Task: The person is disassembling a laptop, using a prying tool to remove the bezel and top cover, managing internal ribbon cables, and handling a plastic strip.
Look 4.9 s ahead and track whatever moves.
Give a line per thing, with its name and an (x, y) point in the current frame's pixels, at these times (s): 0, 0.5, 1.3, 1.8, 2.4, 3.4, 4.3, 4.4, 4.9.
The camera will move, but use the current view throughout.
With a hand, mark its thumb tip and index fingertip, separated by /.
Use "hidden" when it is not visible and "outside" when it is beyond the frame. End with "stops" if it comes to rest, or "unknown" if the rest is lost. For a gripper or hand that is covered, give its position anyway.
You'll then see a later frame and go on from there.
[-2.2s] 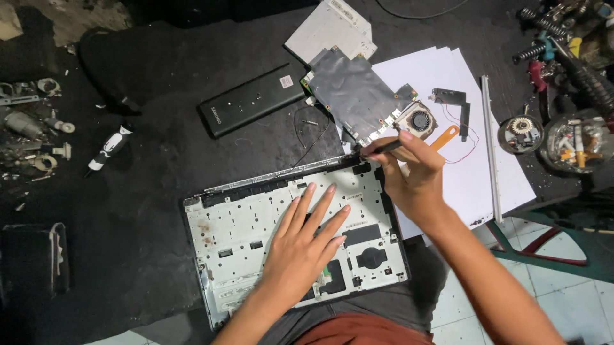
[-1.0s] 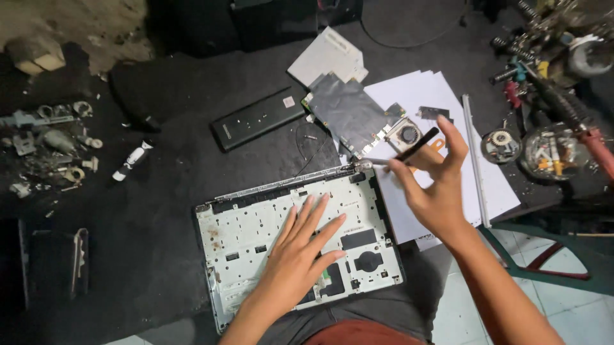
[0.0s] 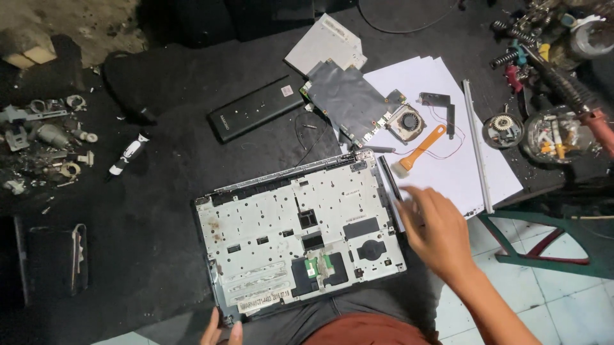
partly disassembled Acer laptop: (301, 238) (297, 240) (299, 249) (303, 248) (289, 216) (283, 182) (288, 184) stops
left hand: (239, 320)/(217, 312) (211, 328)/(215, 312) outside/(247, 344) (283, 329)/(278, 334) (281, 323)/(280, 286) stops
right hand: (398, 206)/(403, 193) (380, 285)/(377, 262) (389, 292)/(384, 270) (397, 282)/(394, 257) (400, 168)/(399, 169) (370, 67)/(366, 73) (366, 158)/(398, 164) (369, 157)/(368, 151) (365, 156)/(369, 152)

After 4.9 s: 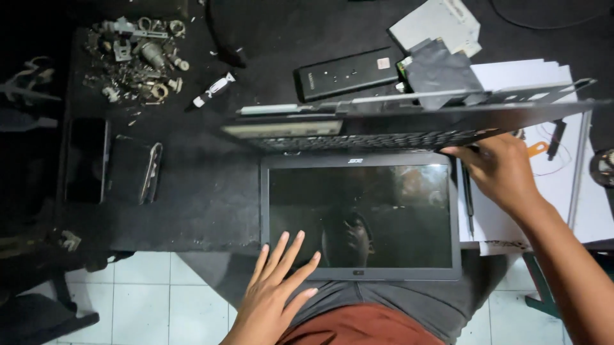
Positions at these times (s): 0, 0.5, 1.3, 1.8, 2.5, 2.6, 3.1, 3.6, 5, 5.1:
long silver plastic hinge cover strip: (579, 168) (579, 168) outside (361, 283) (346, 274) (351, 276) (367, 272) (345, 266) (363, 208) (361, 193)
left hand: (314, 289)/(322, 252) (248, 199)/(194, 153) (212, 176)/(188, 157) (347, 273)/(357, 255) (354, 265)/(373, 267) (357, 266)/(374, 269) (364, 263)/(384, 268) (345, 252)/(364, 234) (268, 208)/(270, 186) (276, 201)/(272, 178)
right hand: (446, 152)/(451, 148) (551, 117)/(548, 106) outside (408, 265)/(409, 257) (385, 274)/(375, 266) (391, 271)/(380, 265) (393, 273)/(383, 268) (410, 259)/(399, 256) (427, 219)/(424, 207) (430, 198)/(425, 190)

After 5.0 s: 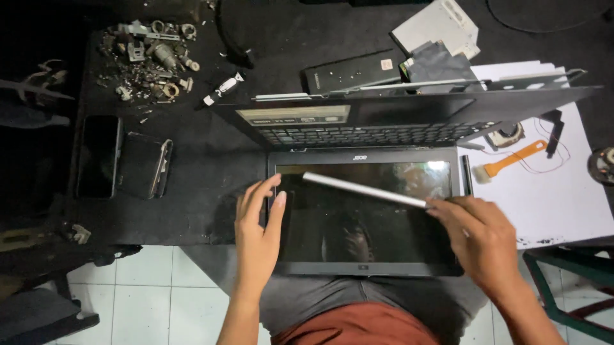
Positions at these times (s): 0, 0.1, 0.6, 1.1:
long silver plastic hinge cover strip: (376, 193) (377, 178) (354, 154) (354, 150)
left hand: (280, 199)/(281, 178) (287, 193)/(283, 172) (303, 181)/(288, 156) (304, 180)/(289, 157)
right hand: (433, 212)/(431, 201) (437, 192)/(431, 184) (413, 153)/(414, 155) (409, 148)/(411, 147)

